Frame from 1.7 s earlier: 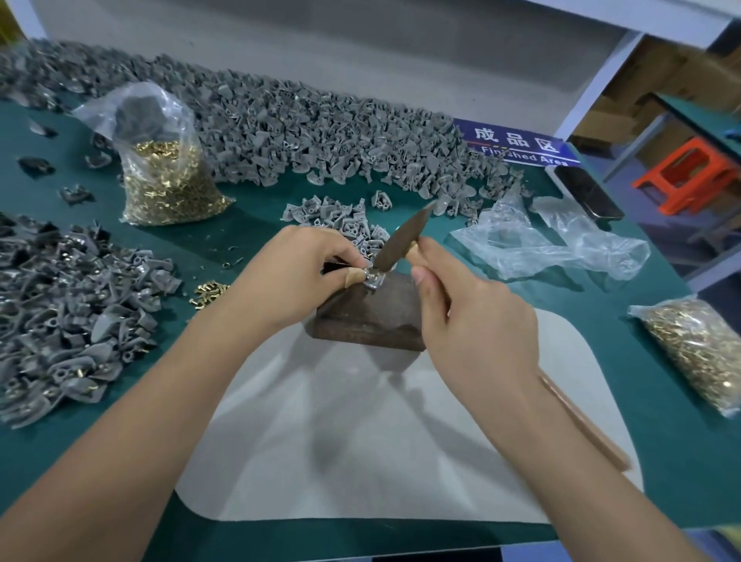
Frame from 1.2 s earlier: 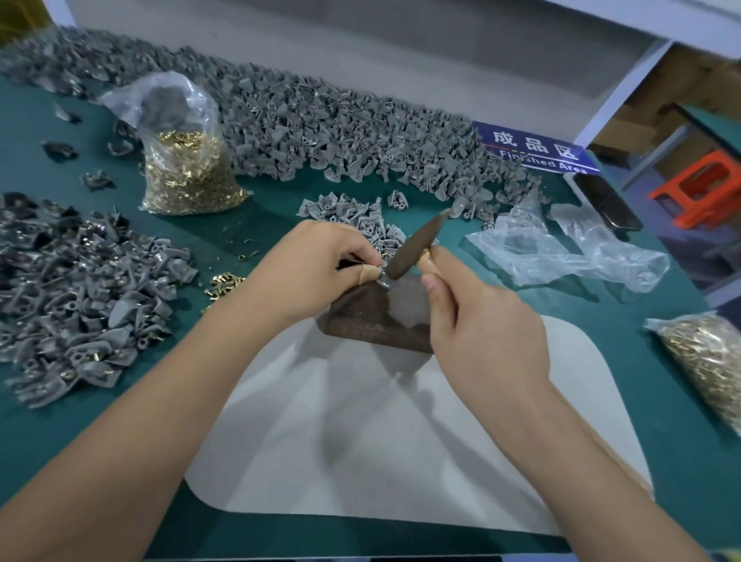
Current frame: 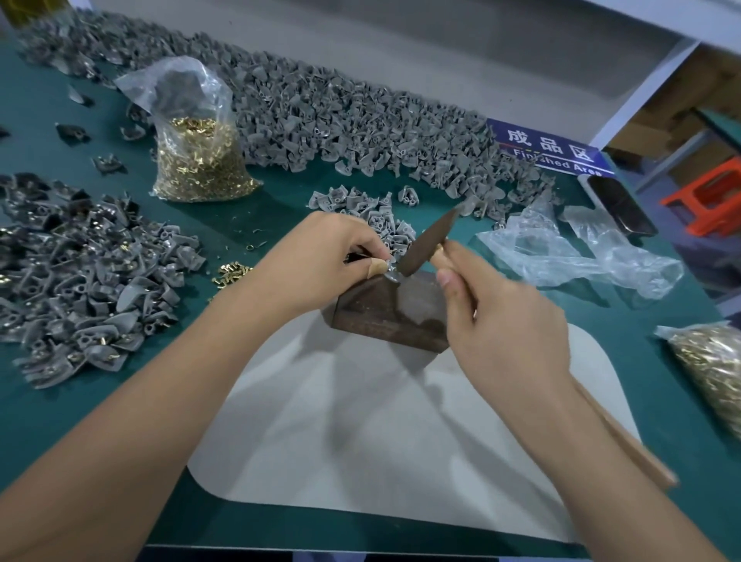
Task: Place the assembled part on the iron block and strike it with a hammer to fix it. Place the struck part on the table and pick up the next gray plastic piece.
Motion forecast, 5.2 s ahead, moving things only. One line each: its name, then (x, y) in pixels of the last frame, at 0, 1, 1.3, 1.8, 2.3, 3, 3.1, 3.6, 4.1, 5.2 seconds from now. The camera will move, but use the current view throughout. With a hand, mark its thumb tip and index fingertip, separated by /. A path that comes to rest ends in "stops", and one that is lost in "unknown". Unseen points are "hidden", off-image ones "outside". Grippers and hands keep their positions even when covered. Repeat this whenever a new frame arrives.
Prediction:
wooden-handled hammer: (428, 242) (439, 241) (495, 263) (544, 356) stops
small gray plastic piece: (391, 273) (394, 272) (400, 271) (404, 268) (385, 244) (402, 230) (402, 230) (400, 237) stops
left hand: (386, 261)/(388, 257) (384, 263)/(388, 261) (389, 263)/(387, 263) (391, 263)/(394, 258) (375, 247)/(381, 238) (386, 241)/(394, 223) (387, 237)/(397, 219) (388, 240)/(398, 225) (388, 242)/(394, 228) (386, 237)/(394, 220)
right hand: (450, 270)/(441, 241) (454, 267)/(444, 243) (502, 274)/(504, 284) (437, 259)/(432, 251) (394, 249)/(385, 240) (415, 239)/(415, 222) (418, 234)/(416, 220) (408, 236)/(404, 235) stops

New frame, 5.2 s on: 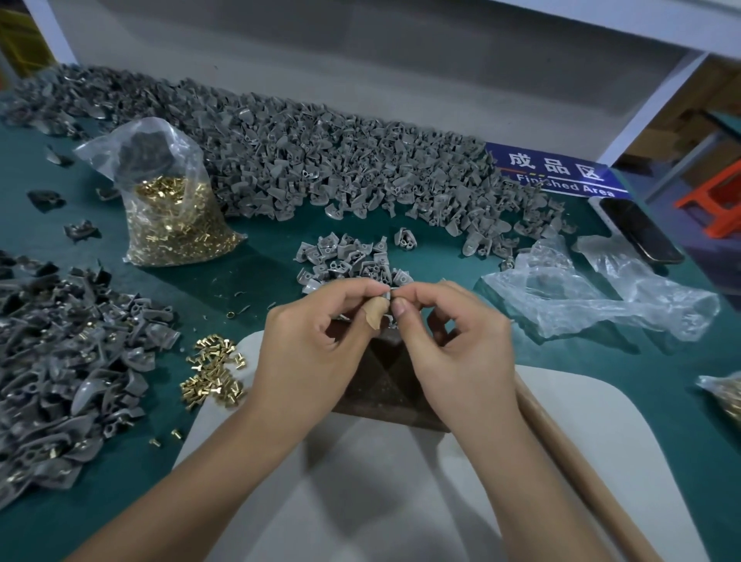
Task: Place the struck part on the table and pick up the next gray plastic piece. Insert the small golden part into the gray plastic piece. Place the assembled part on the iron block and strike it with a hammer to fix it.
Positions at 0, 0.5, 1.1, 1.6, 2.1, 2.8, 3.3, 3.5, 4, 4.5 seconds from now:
wooden-handled hammer: (560, 450) (560, 450) (560, 450) (551, 312) (525, 327) (451, 341) (468, 322) (471, 322) (467, 327) (481, 325)
small gray plastic piece: (389, 301) (392, 299) (418, 321) (407, 345) stops
left hand: (377, 306)/(384, 287) (383, 305)/(389, 281) (403, 316)/(416, 306) (396, 340)/(399, 333) (396, 337)/(397, 334) (393, 335)/(397, 326) stops
right hand: (399, 306)/(391, 301) (406, 304)/(395, 292) (518, 341)/(519, 347) (571, 334)/(546, 355) (507, 344)/(513, 367) (460, 351)/(475, 395) (478, 333)/(479, 372) (484, 333)/(477, 367) (477, 342)/(483, 382) (491, 346)/(497, 379)

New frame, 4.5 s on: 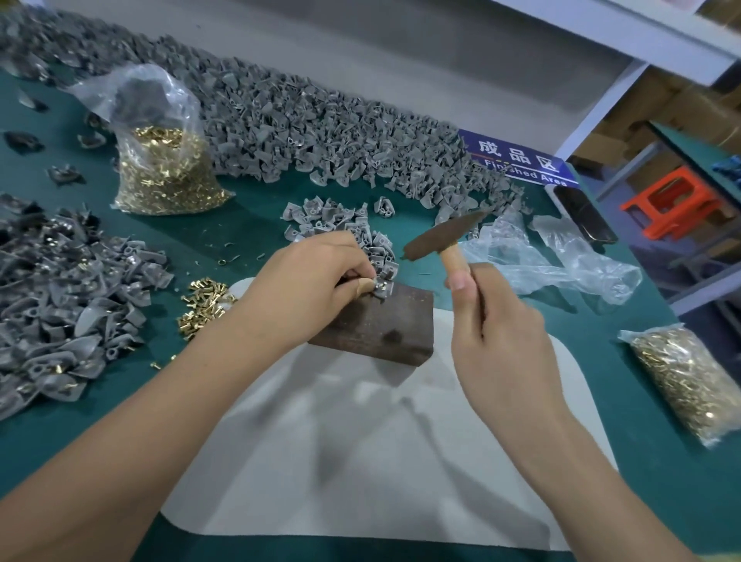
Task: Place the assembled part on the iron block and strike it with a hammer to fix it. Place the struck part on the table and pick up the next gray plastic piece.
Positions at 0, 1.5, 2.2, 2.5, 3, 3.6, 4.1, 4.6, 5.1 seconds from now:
wooden-handled hammer: (452, 255) (426, 275) (448, 274) (464, 403) (464, 392) stops
left hand: (373, 277)/(374, 275) (375, 284)/(376, 273) (375, 277)/(380, 271) (375, 276)/(377, 272) (96, 273)/(93, 277) (77, 259)/(75, 262) (307, 226)/(305, 239) (389, 260)/(343, 257) (378, 262)/(361, 246)
right hand: (458, 277)/(462, 308) (440, 289)/(444, 319) (454, 290)/(457, 322) (443, 283)/(446, 280) (266, 278)/(256, 278) (137, 363)/(144, 359) (362, 256)/(367, 257) (422, 266)/(428, 260) (423, 270)/(430, 267)

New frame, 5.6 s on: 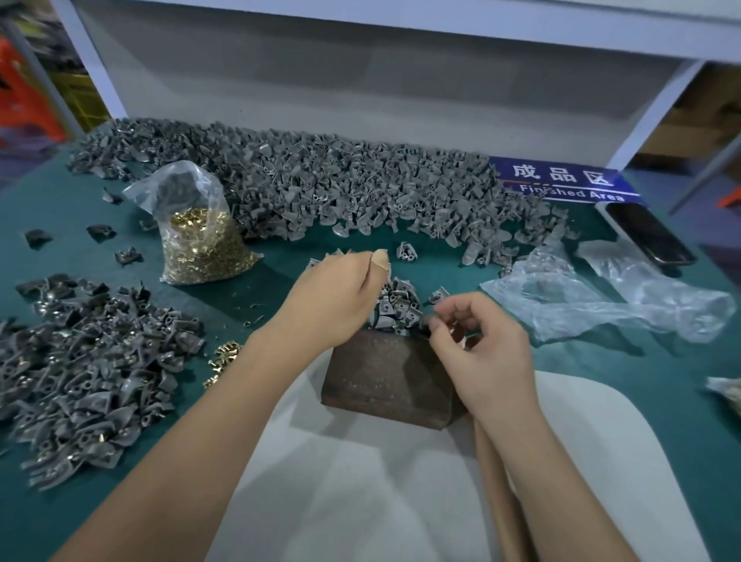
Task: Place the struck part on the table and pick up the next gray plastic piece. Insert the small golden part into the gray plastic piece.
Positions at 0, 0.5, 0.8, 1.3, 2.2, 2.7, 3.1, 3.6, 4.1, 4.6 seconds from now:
small gray plastic piece: hidden hidden hidden hidden hidden hidden (360, 297) (378, 312) (381, 327) (385, 331)
left hand: (385, 252)/(361, 290) (391, 317)/(373, 325) (368, 321)/(365, 332) (386, 339)/(394, 324) (390, 285)/(390, 283) (374, 330)/(373, 324) (358, 297)/(368, 275) (363, 310)/(373, 300) (377, 329)/(383, 312) (377, 332)/(384, 313)
right hand: (433, 325)/(433, 316) (442, 323)/(440, 317) (426, 338)/(429, 337) (418, 339)/(418, 334) (442, 332)/(446, 330) (413, 330)/(414, 326) (428, 319)/(421, 310) (408, 322)/(406, 307) (395, 329)/(395, 327) (402, 331)/(398, 325)

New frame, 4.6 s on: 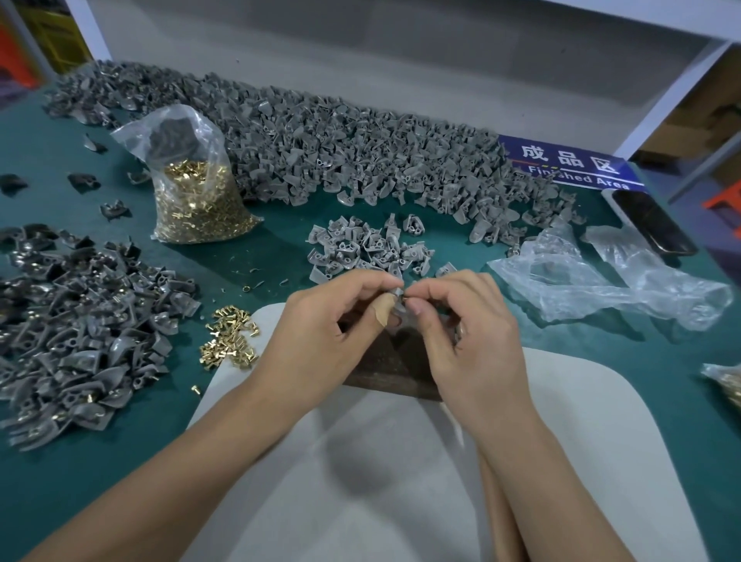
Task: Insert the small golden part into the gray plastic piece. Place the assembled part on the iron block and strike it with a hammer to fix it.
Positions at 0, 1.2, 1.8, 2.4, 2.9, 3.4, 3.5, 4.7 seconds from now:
wooden-handled hammer: (493, 492) (493, 492) (489, 430) (493, 301) (446, 299) (435, 284) (414, 296) (417, 296)
small gray plastic piece: (398, 300) (400, 305) (396, 318) (396, 317) (395, 318) stops
left hand: (391, 301)/(400, 281) (392, 304)/(398, 291) (389, 312)/(391, 308) (384, 317)/(386, 310) (384, 313)/(388, 310) (366, 312)/(378, 311) (370, 310)/(380, 311) (375, 305)/(385, 309)
right hand: (416, 301)/(412, 295) (408, 310)/(402, 306) (466, 319)/(485, 358) (482, 314)/(482, 306) (444, 305)/(454, 329) (434, 296)/(437, 310) (423, 305)/(425, 315) (430, 313)/(429, 301)

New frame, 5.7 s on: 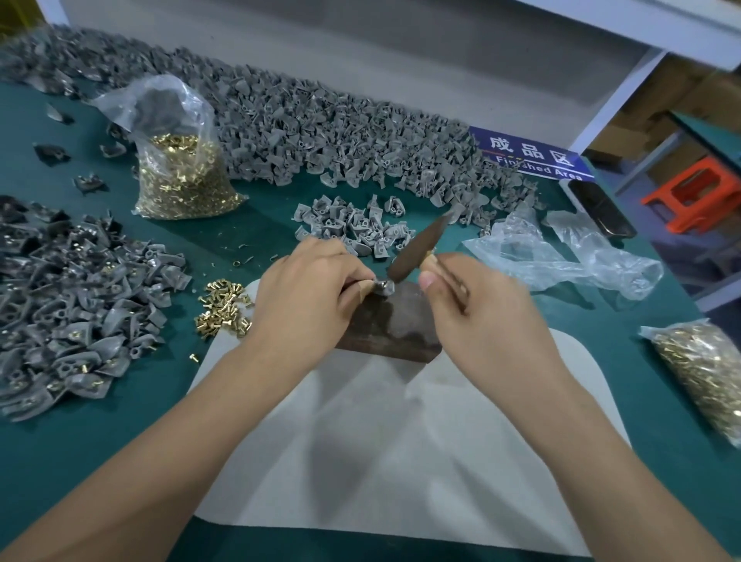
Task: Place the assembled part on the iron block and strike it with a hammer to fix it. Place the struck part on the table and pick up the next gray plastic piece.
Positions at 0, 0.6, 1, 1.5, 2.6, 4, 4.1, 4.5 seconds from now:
wooden-handled hammer: (423, 253) (452, 274) (512, 372) stops
small gray plastic piece: (384, 287) (384, 283) (319, 258) hidden hidden hidden hidden hidden
small gray plastic piece: hidden hidden hidden hidden hidden (378, 228) (377, 237) (373, 245)
left hand: (371, 274)/(374, 281) (372, 280)/(373, 280) (316, 269)/(309, 264) (95, 301)/(82, 301) (306, 238)/(314, 245) (346, 212)/(371, 224) (368, 224)/(374, 244) (371, 241)/(348, 264)
right hand: (426, 275)/(426, 279) (457, 282)/(457, 291) (333, 274)/(317, 255) (176, 358)/(185, 347) (393, 237)/(396, 234) (388, 247)/(382, 233) (387, 252)/(380, 236) (382, 260)/(370, 249)

